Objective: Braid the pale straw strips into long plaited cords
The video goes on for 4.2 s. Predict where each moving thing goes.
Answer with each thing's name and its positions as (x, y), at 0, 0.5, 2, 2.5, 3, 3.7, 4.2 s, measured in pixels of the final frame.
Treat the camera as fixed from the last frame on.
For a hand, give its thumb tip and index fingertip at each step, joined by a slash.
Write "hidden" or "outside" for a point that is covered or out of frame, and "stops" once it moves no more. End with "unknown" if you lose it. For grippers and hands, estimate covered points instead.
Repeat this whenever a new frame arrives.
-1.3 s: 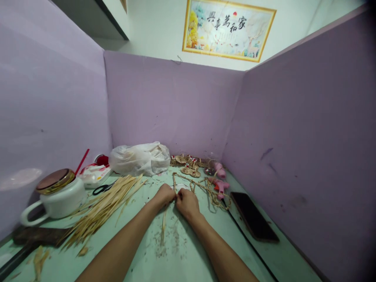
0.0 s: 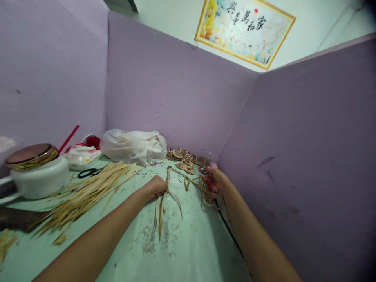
right hand: (207, 167)/(208, 168) (251, 129)/(246, 133) (169, 188)/(170, 189) (170, 189)/(171, 190) (171, 189)/(172, 190) (171, 193)/(169, 192) (168, 193)/(168, 194)

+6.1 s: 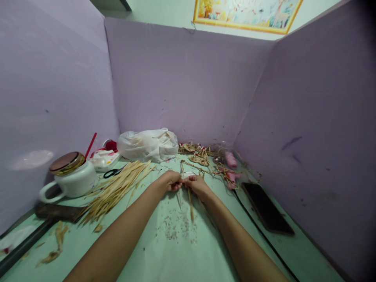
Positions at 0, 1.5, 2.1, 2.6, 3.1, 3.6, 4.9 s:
pale straw strip: hidden hidden hidden hidden (163, 190) (164, 192) (198, 219)

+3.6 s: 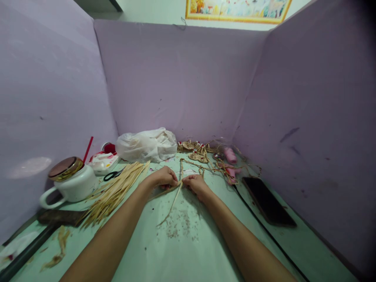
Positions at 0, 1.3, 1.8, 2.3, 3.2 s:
pale straw strip: (164, 192) (199, 217) (203, 206) (202, 215) (206, 212)
left hand: (176, 185)/(177, 185) (185, 185)/(183, 185) (184, 182)/(180, 183) unknown

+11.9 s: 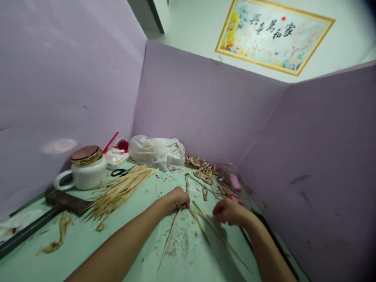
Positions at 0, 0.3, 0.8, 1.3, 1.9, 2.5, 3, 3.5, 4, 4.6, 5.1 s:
pale straw strip: (219, 233) (213, 225) (211, 221) (213, 220) (213, 227) (200, 243) (160, 233) (161, 234) (160, 236) (161, 238) hidden
right hand: (216, 218)/(215, 217) (200, 204)/(201, 204) (198, 206)/(194, 205) (197, 205)/(197, 208) (196, 206)/(195, 207) (192, 206)/(189, 208) (193, 206)/(190, 205) (196, 201)/(194, 198) (191, 204)/(193, 204) (192, 205)/(195, 205) (194, 205)/(194, 207)

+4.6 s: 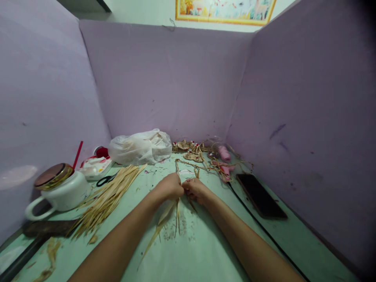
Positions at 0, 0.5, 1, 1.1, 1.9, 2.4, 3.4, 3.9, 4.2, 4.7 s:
left hand: (181, 195)/(180, 194) (179, 185)/(180, 187) unknown
right hand: (183, 189)/(186, 188) (185, 188)/(185, 190) (185, 188)/(185, 189) (185, 187)/(185, 188) (185, 194)/(185, 195) (188, 186)/(188, 188) (186, 190)/(186, 191) stops

